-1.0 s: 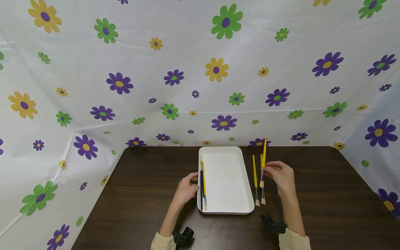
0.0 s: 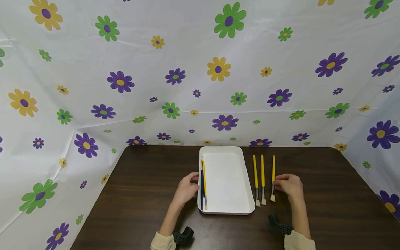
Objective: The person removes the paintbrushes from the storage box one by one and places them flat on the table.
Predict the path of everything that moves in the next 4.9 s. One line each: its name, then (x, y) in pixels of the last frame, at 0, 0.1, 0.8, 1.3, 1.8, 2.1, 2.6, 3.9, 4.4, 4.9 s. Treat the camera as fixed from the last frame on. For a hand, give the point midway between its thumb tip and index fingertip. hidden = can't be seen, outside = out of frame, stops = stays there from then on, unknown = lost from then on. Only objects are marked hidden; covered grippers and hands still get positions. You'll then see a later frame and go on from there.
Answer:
right hand: (279, 181) (279, 182) (280, 183) (280, 179) (273, 173) (266, 170) (247, 169) (208, 186) stops

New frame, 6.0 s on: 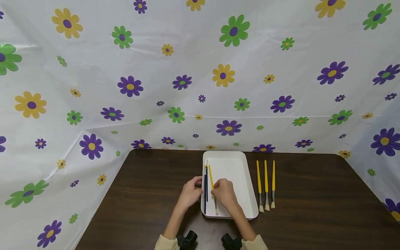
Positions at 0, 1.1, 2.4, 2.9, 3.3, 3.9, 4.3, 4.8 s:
thin yellow paintbrush: (213, 188) (239, 174) (284, 184) (285, 187) (285, 185) (282, 182) stops
right hand: (216, 192) (241, 176) (284, 185) (285, 191) (287, 190) (286, 179) (282, 178) (260, 169)

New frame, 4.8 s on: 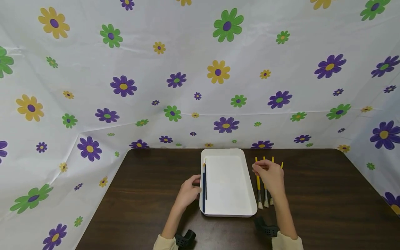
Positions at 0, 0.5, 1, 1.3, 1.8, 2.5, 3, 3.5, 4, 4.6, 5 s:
thin black paintbrush: (206, 179) (206, 179) (206, 179) (206, 179) (206, 179) (206, 179) (206, 179) (208, 178) (211, 180) (213, 180) (218, 176)
right hand: (258, 166) (234, 168) (217, 176) (212, 181) (210, 187) (209, 186) (210, 186) (213, 186) (217, 189) (220, 185) (224, 182)

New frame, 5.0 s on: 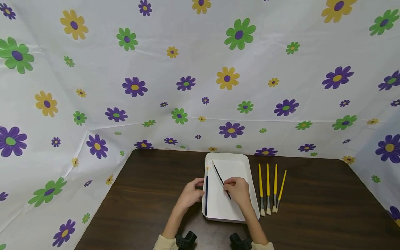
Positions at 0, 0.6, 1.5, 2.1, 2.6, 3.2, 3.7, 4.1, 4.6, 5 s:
thin black paintbrush: (221, 180) (231, 171) (254, 161) (280, 169) (285, 177) (291, 180) (292, 182) (296, 181) (293, 178) (293, 178)
right hand: (228, 186) (237, 178) (260, 172) (282, 178) (291, 187) (297, 191) (298, 196) (296, 187) (291, 179) (276, 177)

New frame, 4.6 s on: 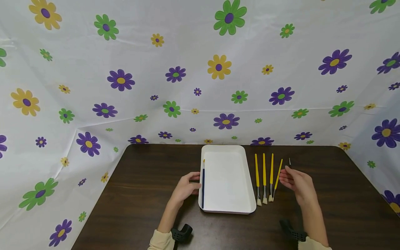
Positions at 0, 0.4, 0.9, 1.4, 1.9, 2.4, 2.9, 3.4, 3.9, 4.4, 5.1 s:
right hand: (287, 170) (272, 168) (263, 168) (243, 173) (227, 180) (217, 187) (210, 187) (207, 185) stops

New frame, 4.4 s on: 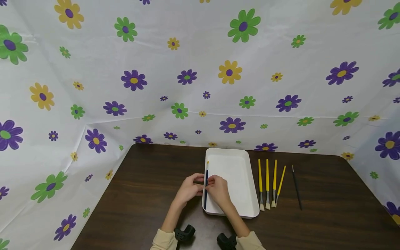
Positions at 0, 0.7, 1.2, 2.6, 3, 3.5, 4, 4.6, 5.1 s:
dark blue paintbrush: (206, 185) (207, 186) (206, 186) (228, 176) (236, 174) (252, 175) (275, 178) (285, 186) (287, 190)
right hand: (210, 186) (211, 185) (209, 186) (232, 175) (240, 173) (258, 174) (278, 179) (293, 186) (293, 191)

